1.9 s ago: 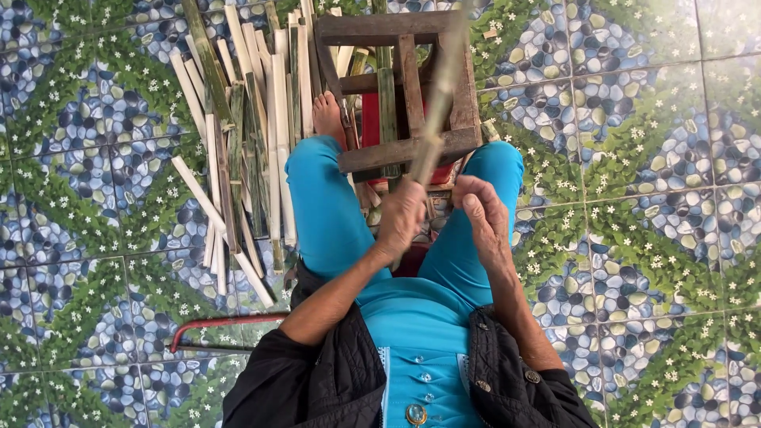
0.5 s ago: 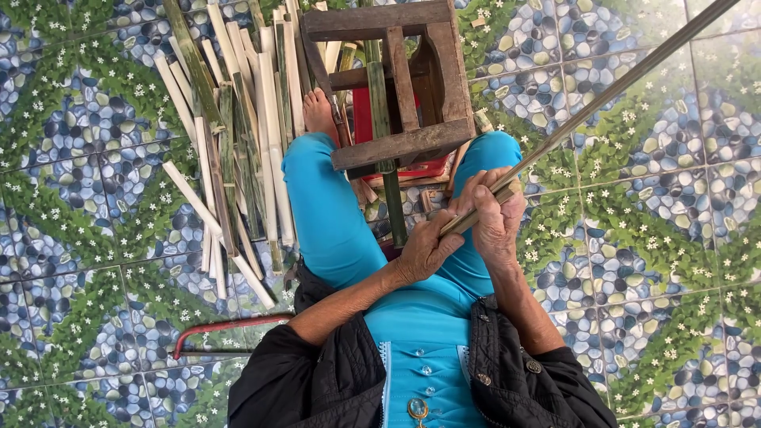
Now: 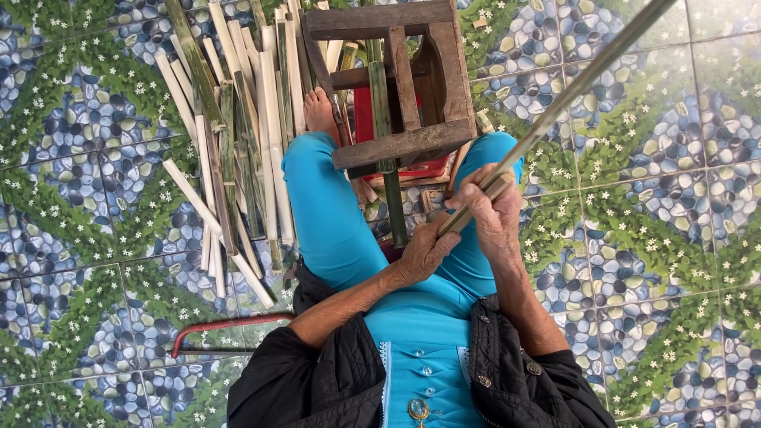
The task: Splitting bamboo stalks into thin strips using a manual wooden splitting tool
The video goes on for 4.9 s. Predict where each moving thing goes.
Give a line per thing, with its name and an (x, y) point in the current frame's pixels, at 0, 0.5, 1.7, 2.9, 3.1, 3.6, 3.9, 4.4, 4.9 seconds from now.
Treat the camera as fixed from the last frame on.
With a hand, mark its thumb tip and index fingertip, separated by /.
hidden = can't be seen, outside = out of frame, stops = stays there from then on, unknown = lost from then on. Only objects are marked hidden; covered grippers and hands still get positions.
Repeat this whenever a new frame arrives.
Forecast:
long green bamboo strip: (565, 101) (505, 100) (362, 95) (341, 62) (358, 64) (376, 67) (374, 78) stops
short pale bamboo slat: (480, 203) (464, 189) (480, 186) (430, 98) stops
left hand: (453, 232)/(455, 239) (448, 216)/(452, 233) (366, 154)/(368, 160) (354, 115)/(352, 109) (365, 104)/(360, 124) (376, 94)/(370, 110) (375, 100)/(368, 115) (389, 105)/(366, 94) (390, 110)/(371, 119)
right hand: (468, 184)/(476, 181) (436, 205)/(430, 199) (474, 166)/(481, 138) (425, 88)/(423, 48) (422, 86)/(419, 55) (422, 84)/(420, 52) (421, 86)/(420, 55) stops

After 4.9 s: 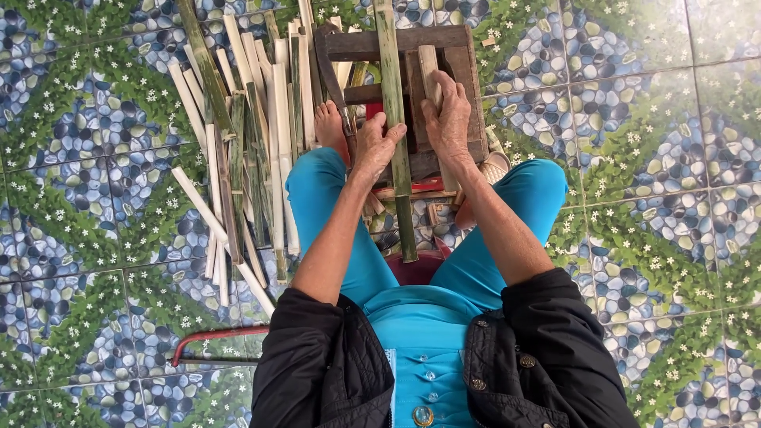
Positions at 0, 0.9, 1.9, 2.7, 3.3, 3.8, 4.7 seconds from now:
long green bamboo strip: (392, 95) (391, 91) (409, 87) (413, 90) (413, 93) stops
short pale bamboo slat: (439, 117) (462, 106) stops
left hand: (403, 125)/(384, 133) (402, 127)/(377, 134) (419, 118)/(402, 112) (420, 122)/(407, 132) (420, 127)/(404, 136) (420, 126)/(405, 136) (427, 130)/(409, 139)
right hand: (432, 102)/(432, 77) (462, 105)/(459, 74) (417, 169)/(420, 160) (429, 182)/(421, 184) (427, 184)/(421, 190) (428, 186)/(423, 190) (433, 183)/(420, 182)

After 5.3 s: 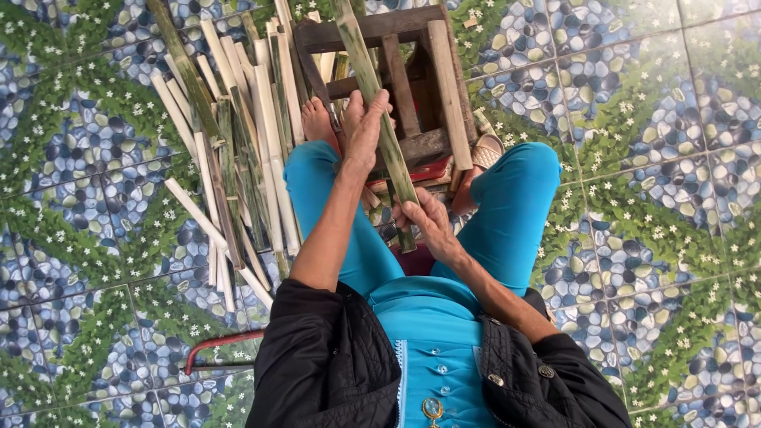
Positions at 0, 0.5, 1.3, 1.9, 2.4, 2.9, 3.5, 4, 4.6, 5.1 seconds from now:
long green bamboo strip: (375, 101) (212, 153) (205, 185) (304, 131) (357, 122) (353, 99) stops
small wooden stool: (386, 88) (386, 88) (386, 88) (386, 88) (386, 88) (386, 88) (386, 88) (384, 81) (384, 78) (383, 73)
left hand: (384, 90)/(362, 92) (218, 96)/(218, 99) (248, 230)/(234, 228) (320, 150)/(317, 156) (365, 164)/(363, 165) (336, 158)/(338, 153) (387, 93)/(379, 83) (378, 142)/(376, 139) (374, 168)/(370, 147) (373, 169)/(370, 148)
right hand: (404, 203)/(394, 199) (406, 226)/(396, 217) (432, 221)/(426, 219) (438, 212)/(433, 210) (439, 212)/(435, 211) (452, 208)/(446, 202) (454, 139)/(468, 134) (457, 139)/(470, 120) (457, 137)/(473, 115) (457, 136)/(471, 112)

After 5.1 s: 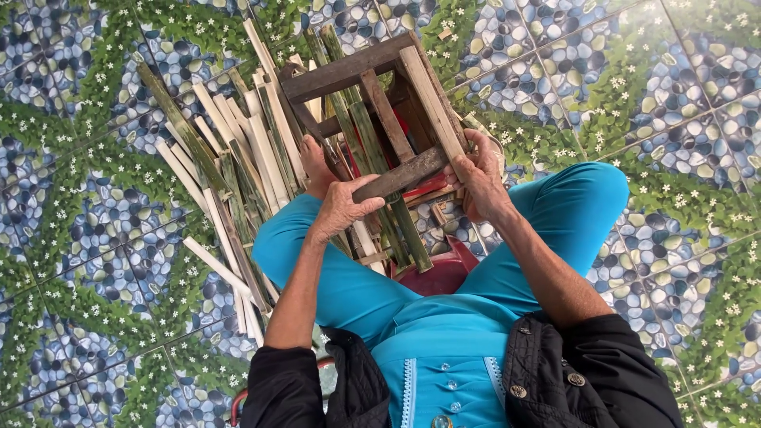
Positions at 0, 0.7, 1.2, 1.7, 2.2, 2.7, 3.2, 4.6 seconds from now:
long green bamboo strip: (353, 145) (353, 145) (353, 145) (353, 145) (348, 139) (344, 137) (345, 135) (345, 168)
short pale bamboo slat: (435, 109) (439, 102) (500, 98) (486, 106) (500, 81) (502, 68) (503, 62) (448, 22)
small wooden stool: (376, 114) (381, 117) (379, 120) (381, 119) (386, 113) (391, 115) stops
dark green bamboo strip: (372, 145) (370, 153) (365, 153) (370, 155) (373, 155) (379, 156) stops
left hand: (382, 204)/(376, 183) (399, 206)/(390, 183) (361, 181)/(371, 180) (376, 207)/(367, 211) (389, 200)/(383, 204) (407, 192)/(400, 200) (389, 193)/(372, 198) (336, 157)/(319, 160)
right hand: (459, 158)/(468, 131) (467, 148)/(474, 121) (486, 159)/(486, 135) (444, 157)/(463, 142) (450, 127)/(472, 123) (454, 119)/(476, 115) (452, 117)/(477, 110) (446, 89)/(450, 73)

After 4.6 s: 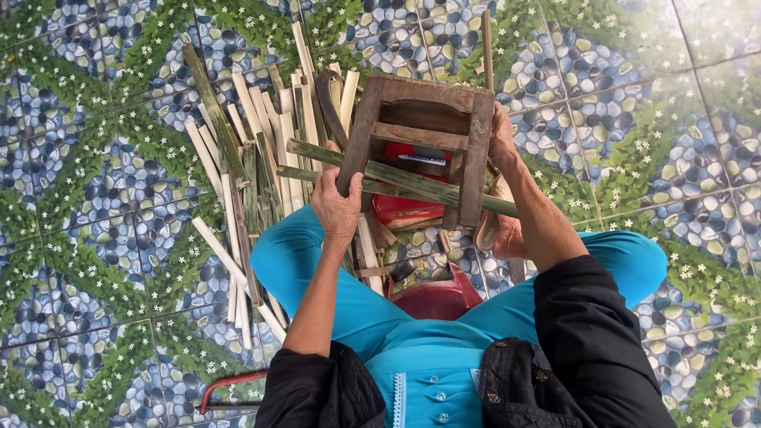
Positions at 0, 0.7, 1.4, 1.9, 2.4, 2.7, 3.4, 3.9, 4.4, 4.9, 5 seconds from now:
long green bamboo strip: (369, 187) (386, 193) (380, 219) stops
short pale bamboo slat: (487, 62) (472, 54) (492, 74) (571, 132) (464, 230) (441, 230) (434, 200) (445, 166) (441, 152) stops
dark green bamboo strip: (402, 178) (407, 184) (421, 186) stops
left hand: (359, 171)/(342, 171) (373, 188)/(355, 192) (382, 193)/(359, 190) (378, 196)/(352, 188) (376, 196)/(353, 191) (365, 220)/(342, 210) (416, 179)/(420, 179) (407, 146)/(403, 145) (394, 140)/(389, 132) (385, 140)/(384, 133) (386, 142)/(384, 133)
right hand: (474, 124)/(481, 110) (469, 126)/(471, 105) (490, 116)/(500, 101) (582, 190)/(559, 175) (504, 258)/(487, 246) (471, 247)/(463, 237) (471, 217)/(465, 209) (483, 185)/(482, 180) (488, 165)/(484, 166) stops

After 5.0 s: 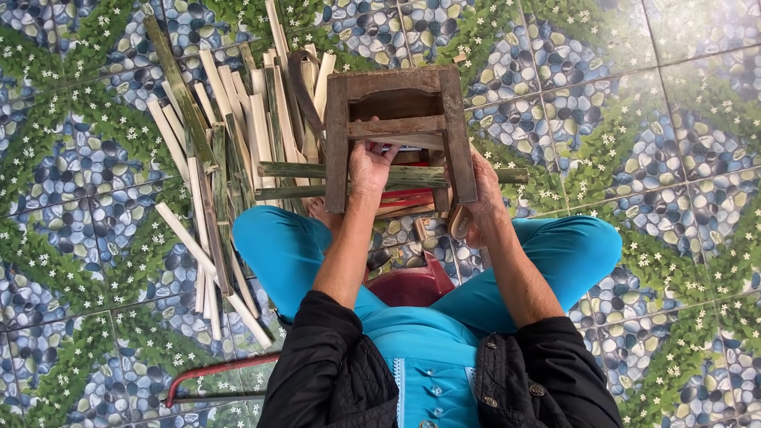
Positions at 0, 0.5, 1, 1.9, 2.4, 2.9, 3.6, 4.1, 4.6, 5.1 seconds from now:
short pale bamboo slat: (414, 140) (414, 141) (411, 142) (412, 142) (409, 147) (409, 142) (411, 141) (411, 142) (415, 146) (437, 167)
left hand: (361, 129)/(360, 120) (363, 132)/(359, 122) (368, 139)/(364, 132) (369, 139)/(366, 134) (379, 143)/(374, 138) (370, 139)/(370, 138) (369, 138)/(368, 136) (356, 137)/(362, 132) (365, 140)/(369, 137) (396, 161)/(399, 156)
right hand: (463, 150)/(456, 155) (466, 144)/(456, 152) (462, 150)/(456, 156) (464, 149)/(455, 149) (474, 146)/(460, 146) (472, 145)/(460, 147) (470, 142)/(455, 150) (468, 143)/(453, 150) (481, 150)/(470, 152) (502, 162)/(494, 159)

